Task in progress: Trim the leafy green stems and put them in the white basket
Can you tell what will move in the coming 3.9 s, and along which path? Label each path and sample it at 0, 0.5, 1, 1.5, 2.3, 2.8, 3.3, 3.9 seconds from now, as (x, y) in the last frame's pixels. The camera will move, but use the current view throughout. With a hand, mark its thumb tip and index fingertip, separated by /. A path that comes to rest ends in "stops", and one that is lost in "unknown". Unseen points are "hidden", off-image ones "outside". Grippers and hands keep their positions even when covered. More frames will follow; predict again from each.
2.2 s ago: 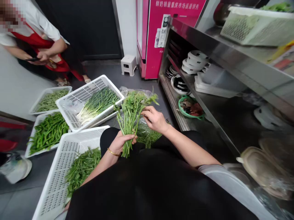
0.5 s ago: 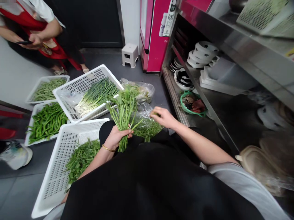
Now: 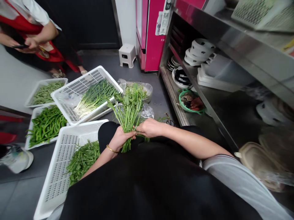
bunch of leafy green stems: (129, 114) (129, 109) (126, 113) (133, 119) (139, 116) (144, 104) (141, 105) (135, 112)
left hand: (138, 133)/(135, 129) (137, 132)/(135, 126) (134, 132)/(133, 127) (138, 130)/(138, 127) (145, 134)/(144, 129) (151, 126)/(149, 121) (147, 123)/(147, 119) (145, 126)/(147, 122)

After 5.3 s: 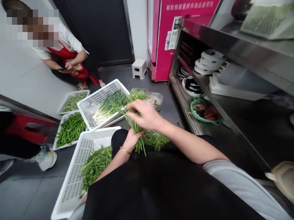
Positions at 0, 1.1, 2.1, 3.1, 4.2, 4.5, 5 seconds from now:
right hand: (123, 119)/(125, 114) (154, 125)/(155, 124) (159, 124)/(163, 131) (194, 99)/(191, 101) (166, 123)/(164, 125) (188, 108)/(186, 106) (182, 112)/(177, 107)

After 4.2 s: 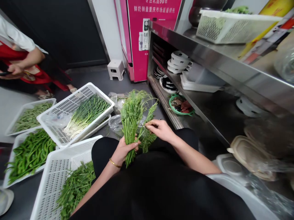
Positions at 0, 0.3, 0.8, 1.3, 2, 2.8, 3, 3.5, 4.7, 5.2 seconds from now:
bunch of leafy green stems: (131, 123) (128, 123) (125, 121) (124, 122) (133, 118) (131, 125) (129, 128) (129, 131) (126, 127) (121, 129)
left hand: (138, 143)/(136, 136) (137, 144)/(134, 136) (133, 148)/(132, 137) (132, 144)/(131, 135) (137, 143)/(135, 139) (134, 143)/(139, 143) (130, 144)/(138, 142) (132, 137)/(135, 137) (134, 140)/(132, 136) (131, 135)/(130, 134)
right hand: (146, 126)/(146, 128) (164, 108)/(162, 107) (159, 113)/(154, 109) (161, 108)/(158, 108) (124, 137)/(125, 136) (136, 127)/(133, 124) (135, 125)/(133, 122) (132, 133)/(138, 135) (137, 133)/(139, 135) (143, 151)/(148, 150)

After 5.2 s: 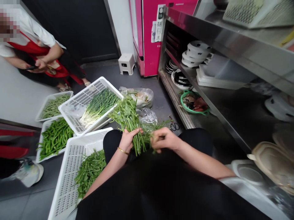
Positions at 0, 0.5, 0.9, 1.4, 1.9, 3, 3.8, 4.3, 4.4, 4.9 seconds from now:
bunch of leafy green stems: (130, 122) (128, 118) (134, 119) (136, 119) (135, 121) (133, 121) (140, 122) (140, 122) (138, 122) (139, 117)
left hand: (141, 129)/(139, 129) (139, 129)/(137, 127) (143, 133)/(142, 129) (145, 132)/(144, 127) (145, 132)/(141, 128) (143, 132)/(141, 130) (147, 133)/(145, 132) (145, 134)/(142, 133) (145, 133)/(141, 132) (142, 130)/(141, 129)

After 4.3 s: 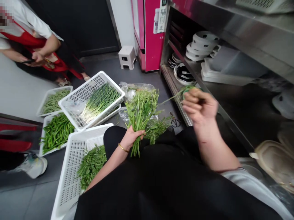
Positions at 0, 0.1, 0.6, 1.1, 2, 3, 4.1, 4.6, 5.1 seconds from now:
bunch of leafy green stems: (139, 119) (137, 119) (138, 114) (124, 117) (119, 121) (135, 116) (133, 112) (131, 115) (140, 111)
left hand: (145, 131)/(141, 130) (144, 130)/(141, 129) (142, 127)/(140, 126) (136, 122)/(133, 122) (132, 126)/(130, 124) (145, 128)/(143, 128) (144, 127)/(141, 126) (138, 127)/(140, 126) (146, 121)/(146, 115)
right hand: (197, 96)/(200, 99) (248, 90)/(241, 97) (140, 127)/(147, 130) (173, 128)/(171, 131) (144, 138)/(153, 140) (153, 143)/(162, 143) (155, 152)/(164, 151) (129, 120)/(132, 118) (171, 118)/(169, 122)

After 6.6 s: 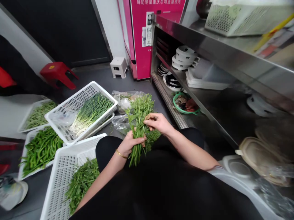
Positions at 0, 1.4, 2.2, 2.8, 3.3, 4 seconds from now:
bunch of leafy green stems: (140, 125) (146, 128) (141, 125) (135, 117) (137, 121) (138, 117)
left hand: (146, 140)/(145, 136) (152, 139)/(148, 136) (147, 137)/(143, 138) (142, 134)/(141, 132) stops
right hand: (143, 122)/(145, 123) (145, 128)/(147, 127) (163, 125)/(165, 124) (159, 117)/(159, 119) (151, 115)/(155, 116) (155, 110)/(158, 111)

